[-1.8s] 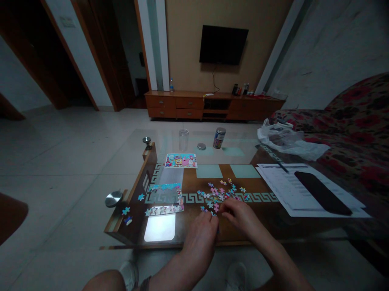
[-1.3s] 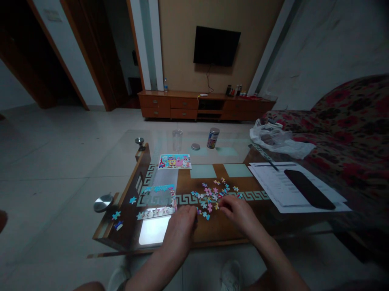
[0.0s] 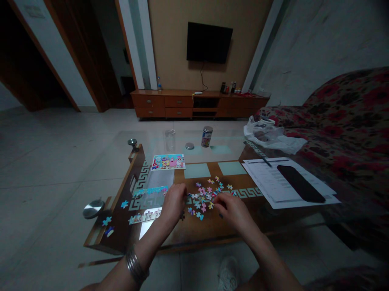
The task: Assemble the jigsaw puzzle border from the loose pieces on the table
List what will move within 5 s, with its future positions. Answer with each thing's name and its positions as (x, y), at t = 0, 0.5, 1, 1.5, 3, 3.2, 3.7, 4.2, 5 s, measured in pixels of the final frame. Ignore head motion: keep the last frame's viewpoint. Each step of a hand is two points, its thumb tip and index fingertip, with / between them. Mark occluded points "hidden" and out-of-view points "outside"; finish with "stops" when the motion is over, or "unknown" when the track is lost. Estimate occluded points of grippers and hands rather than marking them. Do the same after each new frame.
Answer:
light blue puzzle piece: hidden (187, 201) (133, 207) (121, 207) hidden hidden (134, 216) (160, 209) (170, 199)
left hand: (182, 197)/(187, 197) (186, 205)/(184, 205) (135, 209)/(132, 210) (119, 208)/(121, 206) (123, 218)/(131, 211) (122, 218)/(131, 211) (135, 216)/(137, 210) (158, 206)/(157, 203) (171, 212)/(169, 204)
right hand: (218, 204)/(215, 207) (191, 203)/(187, 200) (157, 208)/(152, 208) (151, 210)/(143, 214) (153, 211)/(147, 214) (153, 211)/(147, 213) (161, 212)/(154, 215) (165, 216)/(161, 213) (175, 203)/(172, 204)

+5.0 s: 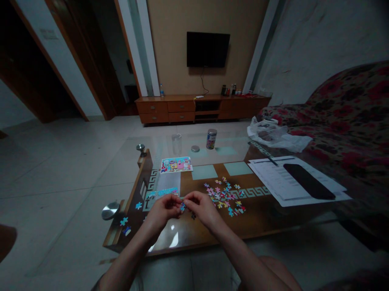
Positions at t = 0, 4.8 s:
left hand: (184, 210)/(181, 204) (210, 263)/(213, 255)
right hand: (186, 202)/(184, 203) (244, 196)/(246, 195)

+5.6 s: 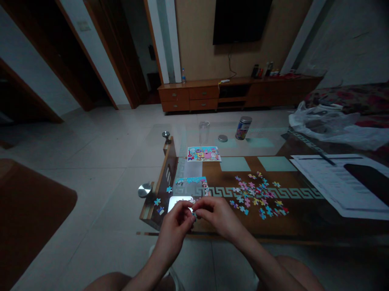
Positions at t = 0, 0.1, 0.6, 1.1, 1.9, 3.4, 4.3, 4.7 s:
blue patterned puzzle piece: (194, 213) (186, 214) (168, 198) (216, 222) (221, 215) hidden hidden hidden
left hand: (196, 215)/(194, 208) (188, 210)/(187, 204) (171, 194)/(168, 194) (218, 222)/(214, 225) (217, 218)/(223, 214) (246, 244)/(250, 234) (250, 248)/(251, 234) (247, 250)/(249, 238)
right hand: (197, 213)/(192, 211) (197, 208)/(192, 205) (201, 204)/(195, 205) (239, 188)/(233, 187) (273, 200)/(267, 201) (249, 205)/(246, 202) (253, 205)/(251, 204) (262, 206)/(256, 209)

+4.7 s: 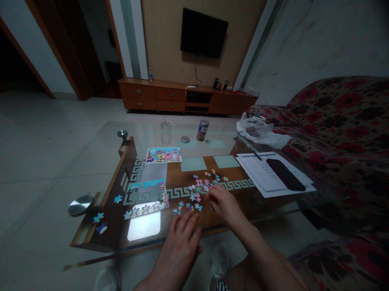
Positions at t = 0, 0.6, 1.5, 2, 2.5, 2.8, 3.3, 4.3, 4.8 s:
left hand: (198, 244)/(201, 231) (201, 244)/(202, 230) (198, 242)/(201, 232) (199, 241)/(202, 232) (201, 244)/(210, 237) (200, 246)/(212, 246) (215, 236)/(216, 227) (213, 235)/(210, 222) (206, 234)/(207, 224)
right hand: (212, 200)/(207, 203) (202, 201)/(200, 198) (202, 201)/(200, 197) (205, 195)/(200, 200) (220, 180)/(216, 180) (229, 187)/(224, 186) (226, 208)/(218, 197) (222, 217)/(213, 200) (235, 204)/(225, 195)

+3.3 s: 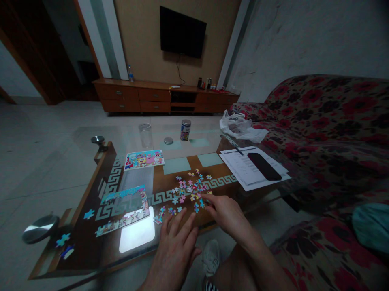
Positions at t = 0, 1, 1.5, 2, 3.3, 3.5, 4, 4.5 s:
red and pink puzzle piece: hidden (209, 201) (209, 201) (214, 198) (150, 227) (120, 231) (97, 226) (95, 230)
left hand: (196, 238)/(198, 229) (196, 236)/(193, 223) (189, 236)/(190, 226) (190, 238)/(189, 231) (153, 238)/(153, 233) (118, 236)/(125, 230) (89, 227)/(92, 228) (91, 225)/(94, 225)
right hand: (208, 206)/(200, 197) (204, 217)/(196, 201) (218, 202)/(208, 194) (222, 198)/(215, 195) (153, 230)/(149, 226) (142, 221)/(136, 219) (111, 235)/(104, 237) (106, 235)/(102, 236)

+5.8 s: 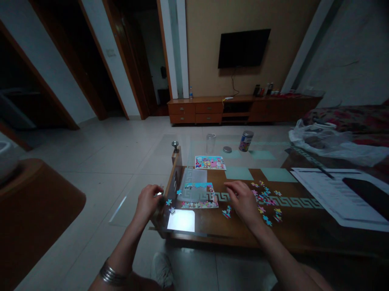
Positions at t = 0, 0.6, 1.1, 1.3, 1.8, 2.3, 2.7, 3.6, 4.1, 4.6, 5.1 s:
right hand: (229, 188)/(224, 187) (249, 198)/(243, 196) (236, 223)/(225, 217) (241, 219)/(232, 213) (224, 210)/(216, 206) (213, 216)/(204, 210) stops

